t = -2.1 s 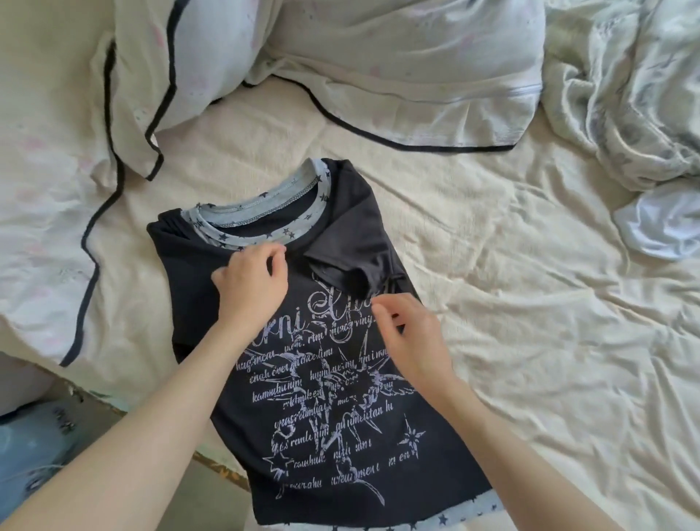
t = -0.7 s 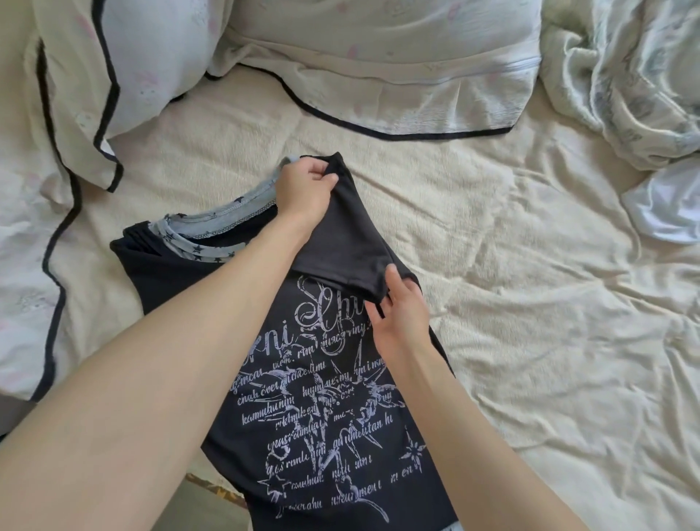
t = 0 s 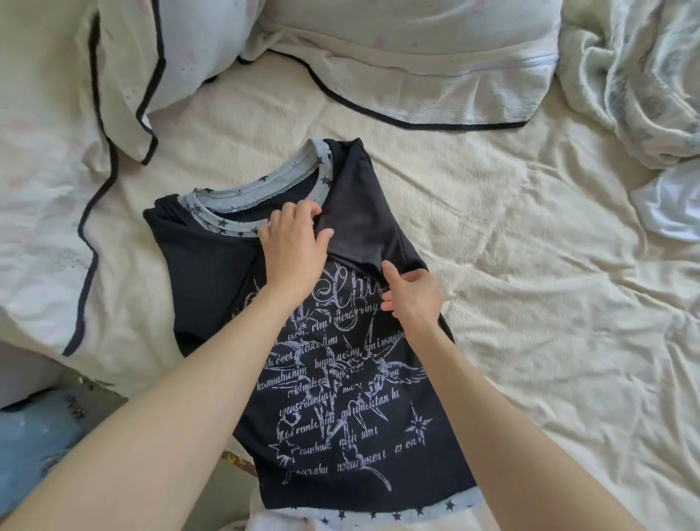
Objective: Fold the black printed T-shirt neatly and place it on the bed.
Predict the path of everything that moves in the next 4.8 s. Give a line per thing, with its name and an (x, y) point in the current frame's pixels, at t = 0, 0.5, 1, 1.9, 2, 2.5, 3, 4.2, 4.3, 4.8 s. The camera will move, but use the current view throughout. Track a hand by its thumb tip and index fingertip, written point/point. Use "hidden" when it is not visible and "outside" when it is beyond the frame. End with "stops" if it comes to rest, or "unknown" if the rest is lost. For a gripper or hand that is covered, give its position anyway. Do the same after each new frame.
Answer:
black printed T-shirt with star trim: (323, 334) (318, 327) (318, 338) (301, 285) (301, 284) (304, 278) (304, 270) (293, 264) (298, 281) (317, 338)
left hand: (328, 224)/(314, 208) (232, 429)/(218, 415) (263, 492)/(265, 486) (203, 346)/(200, 343) (211, 361)/(205, 361) (134, 261)/(133, 250) (119, 237)/(125, 252) (188, 358)/(185, 365) (188, 377)/(185, 384) (215, 436)/(208, 431)
right hand: (387, 259)/(394, 281) (454, 373)/(471, 362) (476, 428)/(499, 454) (419, 259)/(426, 264) (426, 271)/(434, 278) (414, 162)/(403, 160) (410, 150)/(407, 149) (423, 295)/(422, 303) (435, 310)/(435, 319) (394, 388)/(390, 353)

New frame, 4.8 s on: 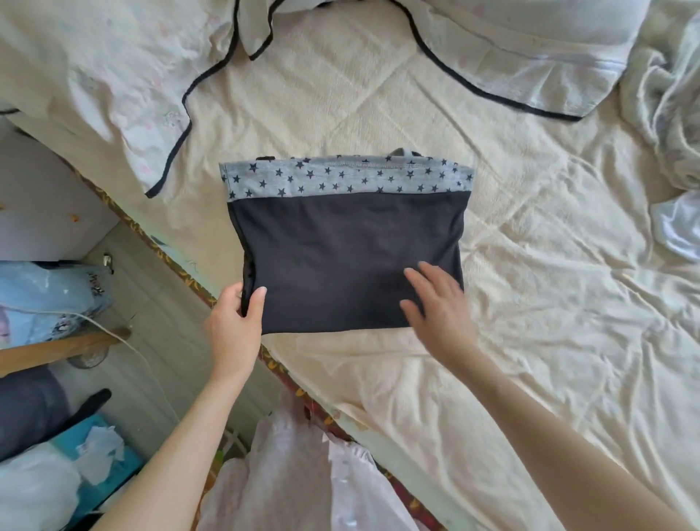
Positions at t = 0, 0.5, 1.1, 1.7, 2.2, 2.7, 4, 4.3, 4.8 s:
black printed T-shirt with star trim: (352, 246) (418, 230) (416, 242) (419, 243) (442, 252) (430, 267) outside outside outside
left hand: (259, 285)/(251, 285) (470, 287)/(456, 256) (383, 311)/(371, 310) (380, 182)/(352, 167) (381, 201)/(369, 211) (368, 225)/(363, 223) outside outside outside
right hand: (407, 302)/(411, 275) (487, 270)/(455, 273) (461, 308)/(458, 310) (444, 309)/(433, 311) (500, 294)/(497, 295) (493, 298)/(488, 301) outside outside outside

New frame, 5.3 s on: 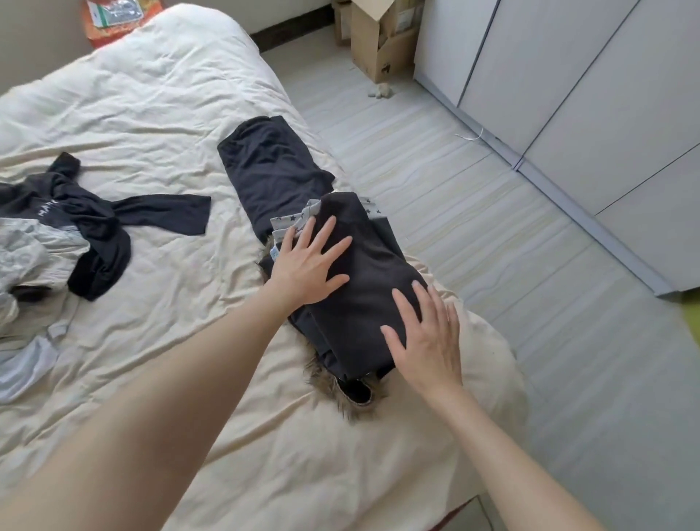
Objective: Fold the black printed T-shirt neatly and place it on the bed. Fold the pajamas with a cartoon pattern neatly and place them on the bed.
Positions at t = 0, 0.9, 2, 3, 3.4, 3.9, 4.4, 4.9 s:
black printed T-shirt with star trim: (359, 287) (338, 287) hidden hidden hidden hidden hidden hidden
cream cartoon-pattern pajama top: (33, 268) (33, 268) (18, 269) outside outside hidden hidden hidden
left hand: (350, 272)/(351, 231) (154, 503)/(137, 466) (56, 461)/outside outside unknown
right hand: (388, 323)/(398, 295) (228, 459)/(222, 414) (18, 326)/(12, 331) outside unknown

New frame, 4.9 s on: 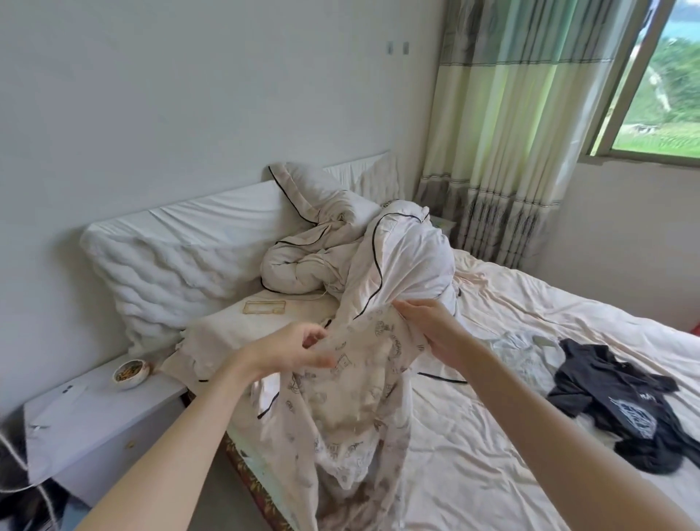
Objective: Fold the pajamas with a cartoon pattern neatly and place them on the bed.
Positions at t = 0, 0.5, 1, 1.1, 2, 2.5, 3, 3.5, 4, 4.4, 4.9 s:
cream cartoon-pattern pajama top: (352, 416) (367, 400) (346, 395) (346, 395) (351, 392) (366, 297) (369, 307) (377, 305) (380, 311) (419, 281) (511, 300)
left hand: (343, 365)/(338, 355) (293, 307)/(310, 324) (285, 346)/(293, 344) (287, 361)/(283, 368) (289, 334)/(283, 320) (272, 208)/(278, 222) (293, 232)/(301, 247) (287, 273)/(293, 256) (317, 222)/(313, 233) (343, 219)/(346, 211) (401, 209)/(401, 218)
right hand: (392, 303)/(385, 320) (398, 289)/(392, 313) (407, 319)/(400, 318) (407, 304)/(399, 307) (393, 329)/(392, 324) (414, 200)/(409, 209) (414, 212)/(404, 226) (432, 213)/(408, 222) (436, 231)/(455, 239) (485, 202)/(487, 213) (559, 214)/(580, 233)

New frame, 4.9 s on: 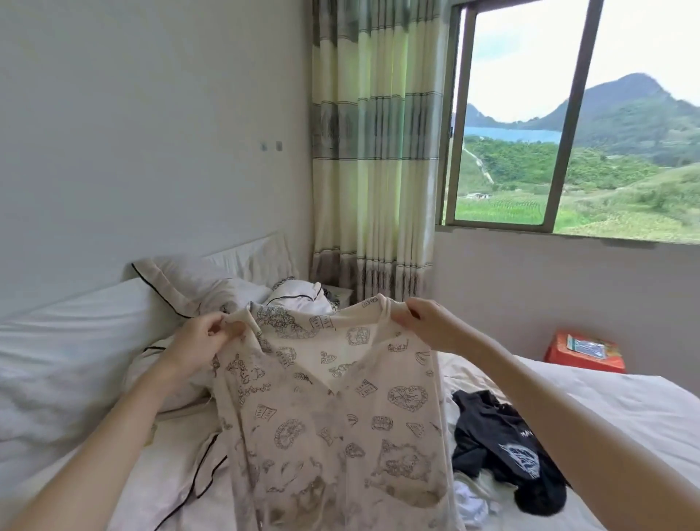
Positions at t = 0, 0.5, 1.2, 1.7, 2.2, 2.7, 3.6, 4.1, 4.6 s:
cream cartoon-pattern pajama top: (337, 427) (332, 515) outside outside outside outside outside outside outside
left hand: (243, 323)/(242, 333) (225, 404)/(222, 418) outside (163, 523)/(166, 521) (191, 527)/(190, 530) (207, 501)/(205, 506) outside outside outside
right hand: (389, 309)/(408, 324) (403, 359)/(416, 383) (342, 457)/(369, 490) (279, 469)/(285, 475) (280, 486)/(279, 494) (268, 485)/(272, 487) outside outside outside

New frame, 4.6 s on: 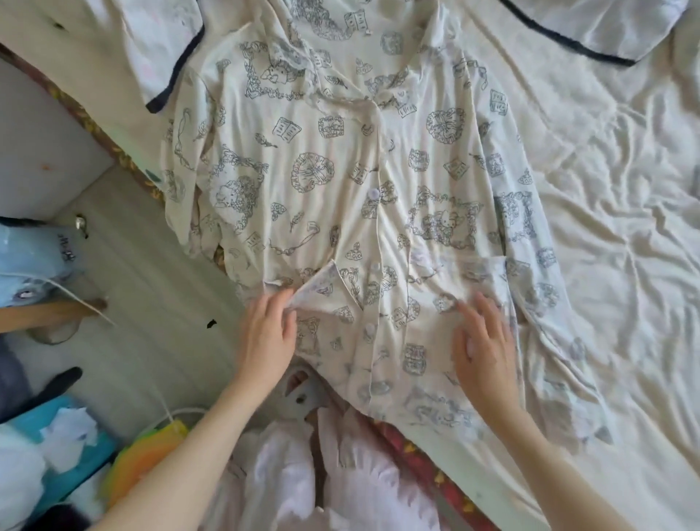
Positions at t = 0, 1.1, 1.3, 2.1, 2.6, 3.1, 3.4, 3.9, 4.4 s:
cream cartoon-pattern pajama top: (372, 208) (380, 220) (380, 220) (441, 127) (410, 170) (410, 170) (410, 170) (413, 180) (417, 180)
left hand: (291, 312)/(290, 291) (318, 191)/(312, 164) (278, 73)/(262, 45) outside (382, 3)/outside (364, 218)/(353, 195) (384, 367)/(383, 317) (419, 355)/(425, 328) (271, 247)/(257, 246)
right hand: (460, 324)/(459, 304) (526, 202)/(528, 206) (495, 74)/(501, 78) outside (545, 42)/(558, 25) (511, 263)/(532, 258) (444, 360)/(458, 315) (497, 379)/(483, 373) (402, 268)/(409, 234)

